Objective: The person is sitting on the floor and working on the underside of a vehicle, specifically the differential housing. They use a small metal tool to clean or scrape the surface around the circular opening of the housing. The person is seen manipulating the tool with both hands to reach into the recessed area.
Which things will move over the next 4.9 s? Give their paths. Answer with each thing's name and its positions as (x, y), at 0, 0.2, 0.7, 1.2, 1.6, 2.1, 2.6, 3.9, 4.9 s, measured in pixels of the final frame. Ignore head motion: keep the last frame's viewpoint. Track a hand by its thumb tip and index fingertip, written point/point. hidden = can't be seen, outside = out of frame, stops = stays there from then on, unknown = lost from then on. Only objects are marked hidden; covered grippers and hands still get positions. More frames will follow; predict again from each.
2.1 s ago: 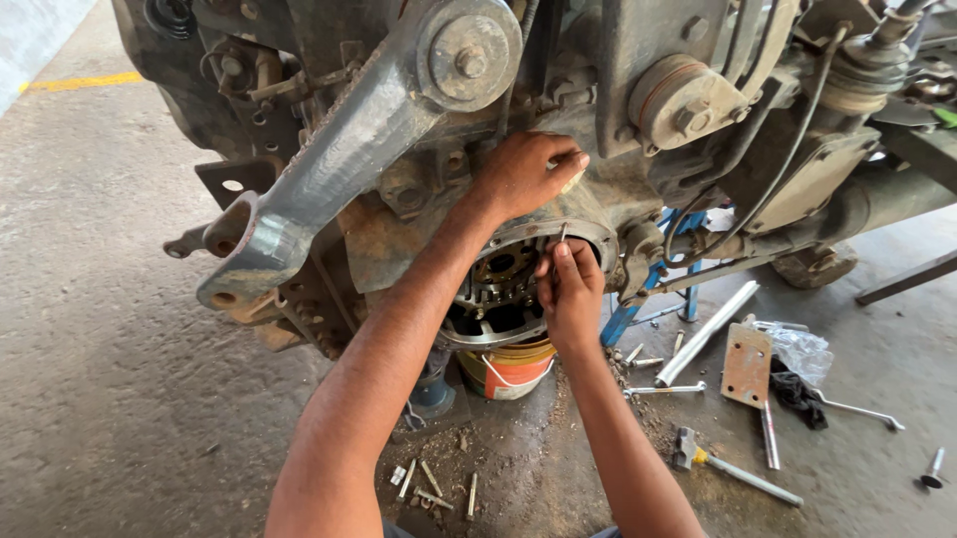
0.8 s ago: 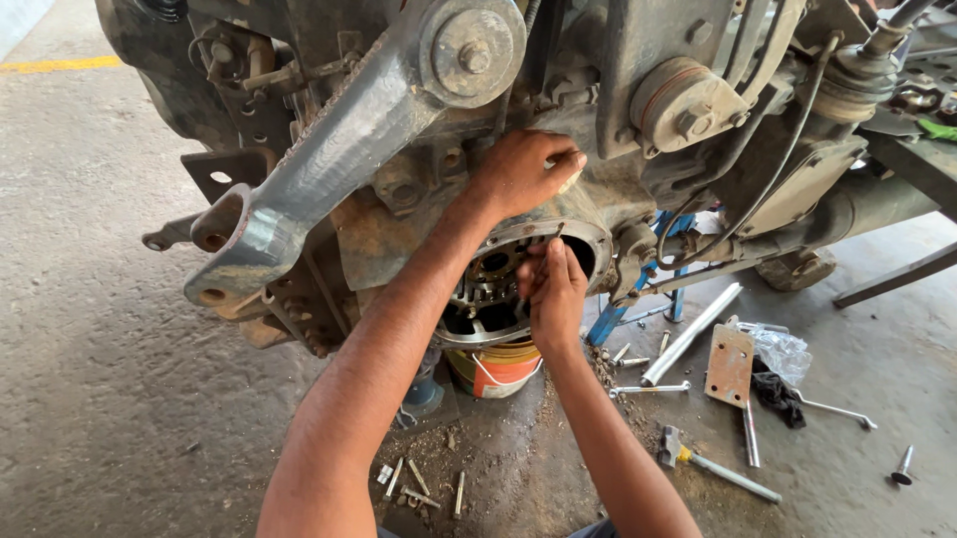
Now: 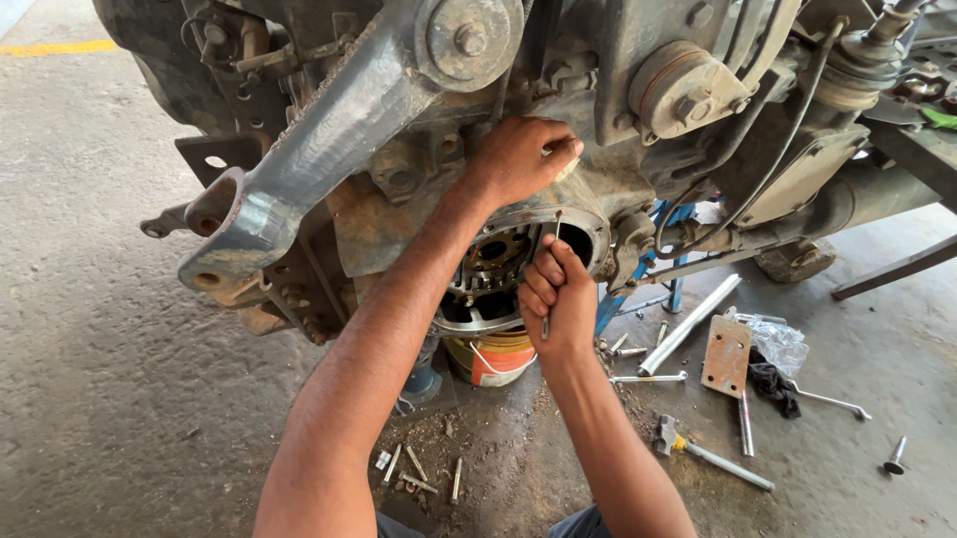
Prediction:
thin metal scraper rod: (553, 262) (548, 262) (556, 243) (567, 230) (567, 256) (564, 238) (566, 234) (564, 231) (565, 225)
right hand: (559, 241)/(550, 243) (559, 241)/(547, 243) (560, 240)/(547, 244) (564, 238)/(559, 239) (568, 239)/(552, 236) (564, 240)/(552, 231) (565, 235)/(553, 232) (563, 235)/(551, 233) (577, 225)/(578, 223)

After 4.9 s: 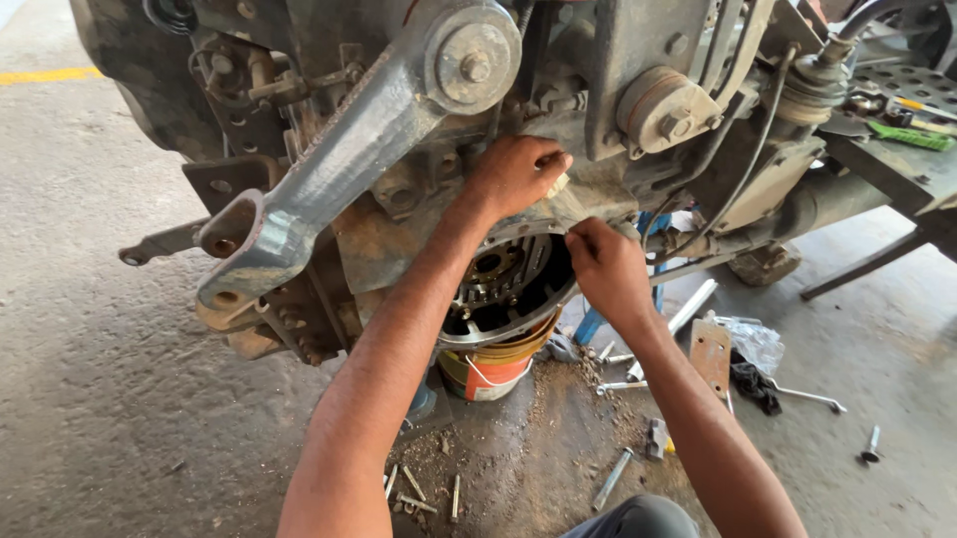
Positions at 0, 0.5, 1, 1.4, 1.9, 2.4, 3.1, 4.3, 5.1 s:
thin metal scraper rod: (560, 236) (560, 233) (568, 251) (567, 255) (565, 246) hidden hidden hidden hidden
right hand: (572, 235)/(573, 233) (564, 238)/(556, 244) (568, 244)/(557, 249) (566, 240)/(554, 248) (565, 240)/(556, 246) (568, 250)/(572, 247) (586, 274)/(580, 251) (582, 240)/(572, 240) (556, 279)/(560, 250)

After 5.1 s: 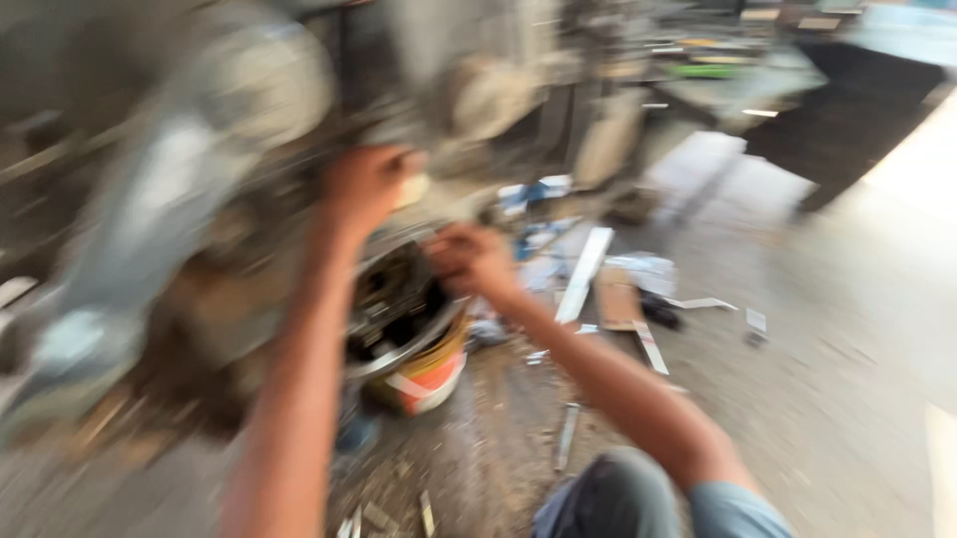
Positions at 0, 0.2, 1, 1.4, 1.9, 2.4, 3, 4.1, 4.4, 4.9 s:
thin metal scraper rod: hidden hidden hidden hidden hidden hidden hidden (425, 286) (445, 238) (426, 224)
left hand: (420, 158)/(414, 155) (429, 152)/(412, 158) (415, 154)/(409, 167) (401, 167)/(390, 171) (393, 176)/(386, 188) (389, 175)/(381, 187) (387, 172)/(387, 181) (389, 169)/(384, 180) stops
right hand: (440, 273)/(434, 244) (438, 247)/(442, 245) (454, 233)/(453, 228) (442, 251)/(447, 238) (447, 263)/(439, 249) (412, 270)/(412, 271) (434, 237)/(434, 239) (444, 264)/(434, 248) (447, 236)/(434, 238) (420, 223)/(421, 220)

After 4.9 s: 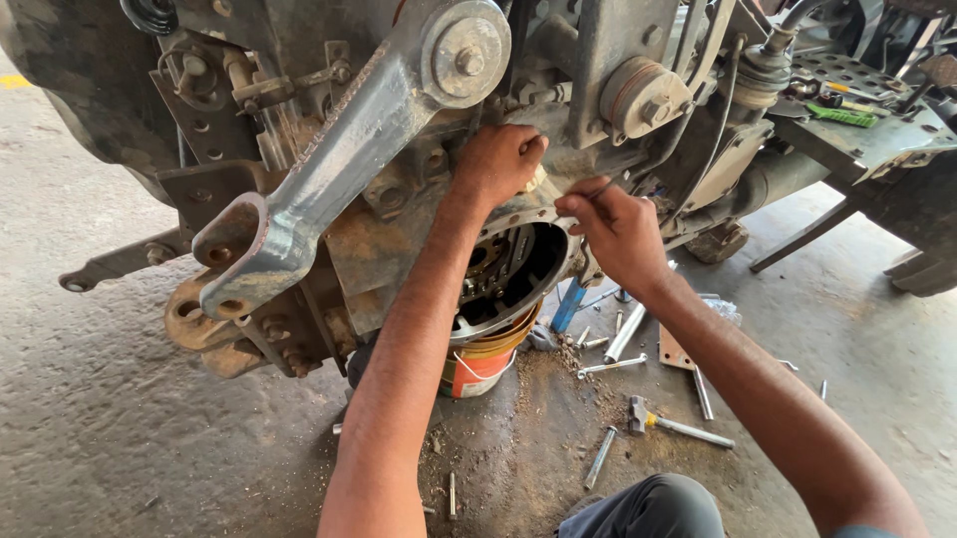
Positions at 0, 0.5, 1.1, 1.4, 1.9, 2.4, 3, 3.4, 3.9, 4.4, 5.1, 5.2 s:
thin metal scraper rod: (576, 202) (592, 191) (609, 179) (609, 230) (598, 241) (589, 260) (572, 230) (583, 201) (580, 218) (577, 236) (582, 221) (572, 231)
right hand: (572, 200)/(570, 198) (553, 235)/(537, 226) (585, 185)/(571, 186) (588, 223)/(581, 210) (596, 239)/(589, 224) (587, 250)/(582, 235) (590, 228)/(580, 222) (574, 197)/(561, 195) (543, 222)/(524, 218) (557, 233)/(551, 220) (557, 223)/(555, 212) (549, 228)/(551, 218)

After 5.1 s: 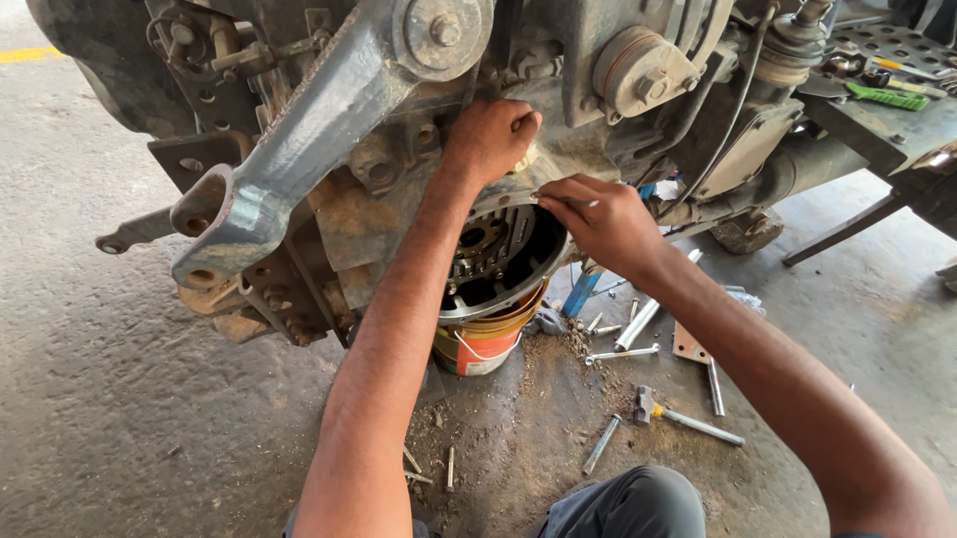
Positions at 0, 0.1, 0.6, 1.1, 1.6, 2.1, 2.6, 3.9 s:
thin metal scraper rod: (571, 202) (561, 212) (570, 196) (579, 181) (572, 169) (565, 156) hidden (565, 208)
right hand: (545, 204)/(544, 192) (538, 208)/(540, 198) (535, 184)/(550, 195) (562, 187)/(562, 199) (528, 195)/(544, 190) (541, 171)/(555, 173) (524, 201)/(540, 203) (544, 195)/(553, 210)

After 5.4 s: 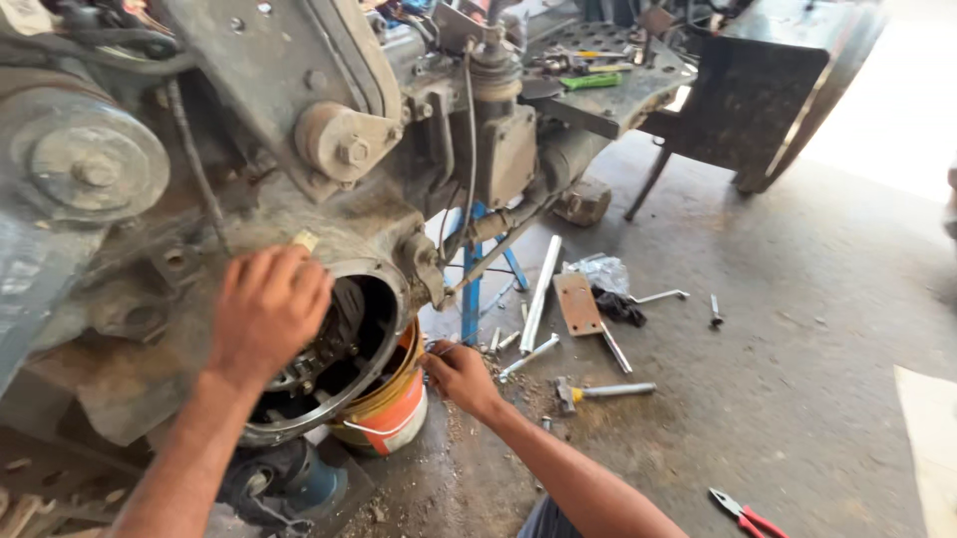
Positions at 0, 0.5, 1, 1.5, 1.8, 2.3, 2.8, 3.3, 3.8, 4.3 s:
thin metal scraper rod: hidden hidden (452, 365) (458, 363) (462, 359) (448, 361) (444, 366) (445, 364) (438, 366) (485, 376)
left hand: (328, 275)/(315, 267) (321, 290)/(321, 275) (321, 293)/(318, 273) (314, 293)/(313, 283) (309, 292)/(304, 289) (298, 308)/(290, 302) (324, 290)/(314, 284) (320, 318)/(311, 312) (300, 321)/(300, 291) (319, 287)/(311, 272)
right hand: (426, 357)/(429, 369) (425, 354)/(429, 370) (450, 355)/(451, 367) (453, 359)/(452, 370) (455, 357)/(454, 368) (444, 361)/(445, 376) (440, 366)/(444, 381) (438, 366)/(438, 379) (435, 367)/(438, 380) (465, 392)/(471, 393)

